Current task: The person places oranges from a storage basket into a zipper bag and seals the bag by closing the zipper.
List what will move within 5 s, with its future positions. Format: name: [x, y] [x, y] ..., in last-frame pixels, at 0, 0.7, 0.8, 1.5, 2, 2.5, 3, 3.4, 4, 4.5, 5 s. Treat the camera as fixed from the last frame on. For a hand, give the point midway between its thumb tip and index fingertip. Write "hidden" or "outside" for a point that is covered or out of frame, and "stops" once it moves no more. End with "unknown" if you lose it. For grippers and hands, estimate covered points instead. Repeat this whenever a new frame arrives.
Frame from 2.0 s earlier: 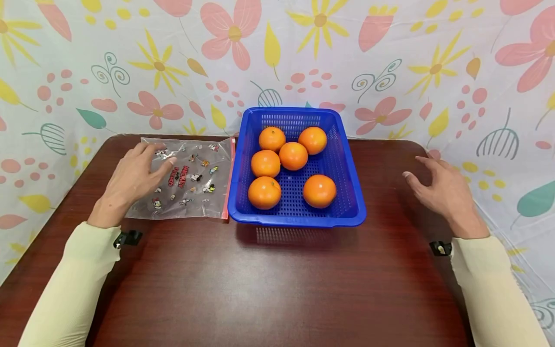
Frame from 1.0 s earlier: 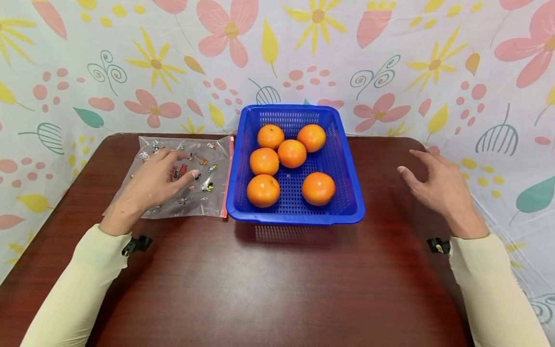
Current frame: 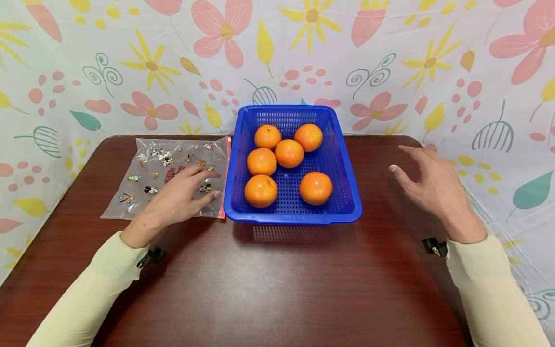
clear cartoon-printed zipper bag: [169, 177] [169, 177] [169, 177] [165, 177] [166, 177] [162, 176] [168, 178] [177, 185] [193, 202] [219, 205] [238, 208]
left hand: [228, 185] [234, 195] [234, 196] [227, 198] [220, 195] [210, 188] [211, 189] [215, 197] [234, 221] [262, 231] [281, 240]
right hand: [406, 157] [402, 158] [402, 158] [397, 159] [396, 162] [394, 163] [387, 166] [377, 174] [347, 190] [316, 209] [297, 226]

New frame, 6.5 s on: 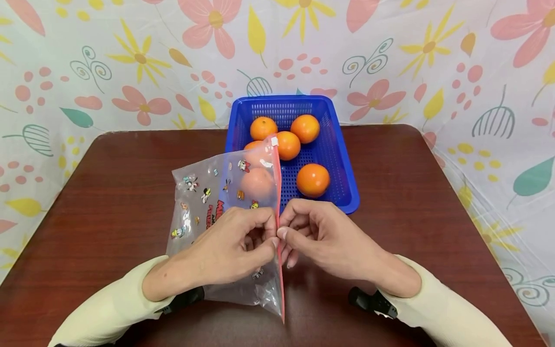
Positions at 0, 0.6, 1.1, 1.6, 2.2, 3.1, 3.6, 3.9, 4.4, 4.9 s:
clear cartoon-printed zipper bag: [227, 218] [229, 219] [232, 220] [226, 219] [225, 218] [235, 231] [242, 221] [240, 226] [240, 232] [241, 255]
left hand: [279, 245] [279, 251] [278, 253] [277, 253] [274, 249] [247, 234] [206, 230] [203, 232] [232, 228] [245, 238]
right hand: [287, 237] [284, 243] [282, 248] [289, 243] [293, 248] [318, 226] [346, 211] [342, 218] [341, 225] [315, 228]

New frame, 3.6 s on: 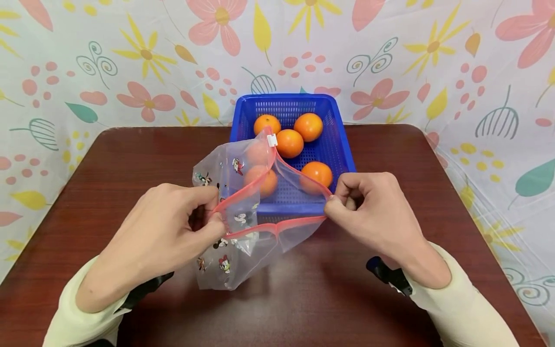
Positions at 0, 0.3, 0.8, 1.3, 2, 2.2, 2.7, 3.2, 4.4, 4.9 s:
clear cartoon-printed zipper bag: [247, 217] [246, 222] [246, 227] [246, 250] [237, 239] [235, 235] [237, 232] [203, 232] [192, 192] [192, 189]
left hand: [212, 225] [209, 227] [238, 223] [250, 234] [197, 221] [190, 219] [205, 212] [203, 200] [198, 165] [200, 161]
right hand: [350, 208] [346, 216] [345, 222] [319, 224] [333, 211] [332, 212] [328, 212] [338, 199] [355, 153] [343, 142]

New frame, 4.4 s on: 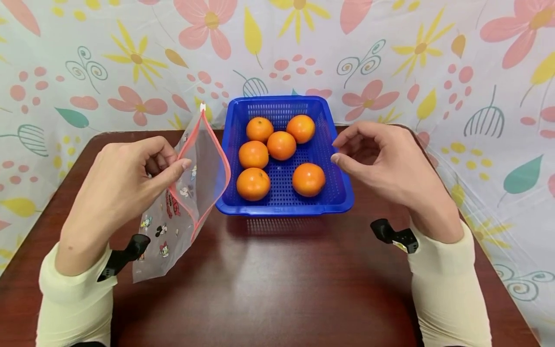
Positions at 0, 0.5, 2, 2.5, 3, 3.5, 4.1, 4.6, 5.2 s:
right hand: [344, 154] [333, 143] [316, 170] [314, 179] [311, 181] [309, 182] [307, 185] [308, 180] [308, 174]

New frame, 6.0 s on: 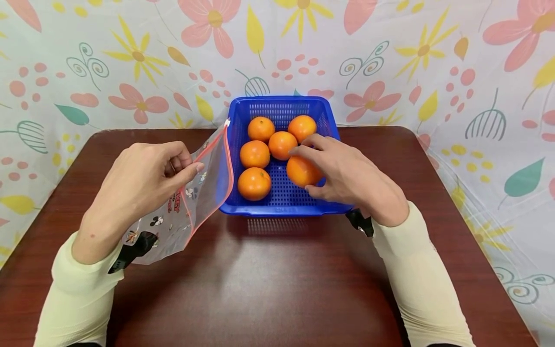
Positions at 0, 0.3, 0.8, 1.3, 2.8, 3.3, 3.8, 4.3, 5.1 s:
orange: [304, 170] [298, 167] [291, 163] [267, 152] [210, 158] [209, 162] [202, 170] [192, 184] [164, 208]
left hand: [202, 171] [202, 172] [204, 173] [206, 171] [194, 155] [190, 151] [185, 156] [179, 157] [178, 158]
right hand: [306, 172] [301, 170] [294, 165] [270, 155] [214, 159] [213, 163] [204, 172] [196, 184] [199, 191]

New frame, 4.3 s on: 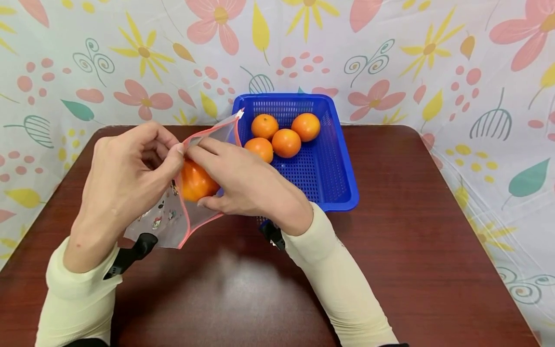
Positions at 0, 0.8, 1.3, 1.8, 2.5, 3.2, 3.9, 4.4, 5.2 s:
clear cartoon-printed zipper bag: [180, 191] [184, 190] [183, 185] [181, 180] stops
orange: [197, 179] [170, 202] [167, 200] [165, 197] [163, 196] stops
left hand: [185, 152] [184, 154] [181, 149] [181, 143] [180, 141] [177, 138] [177, 141] stops
right hand: [201, 180] [204, 187] [207, 185] [211, 182] [228, 170] [250, 162] [258, 173] [260, 177] [255, 184]

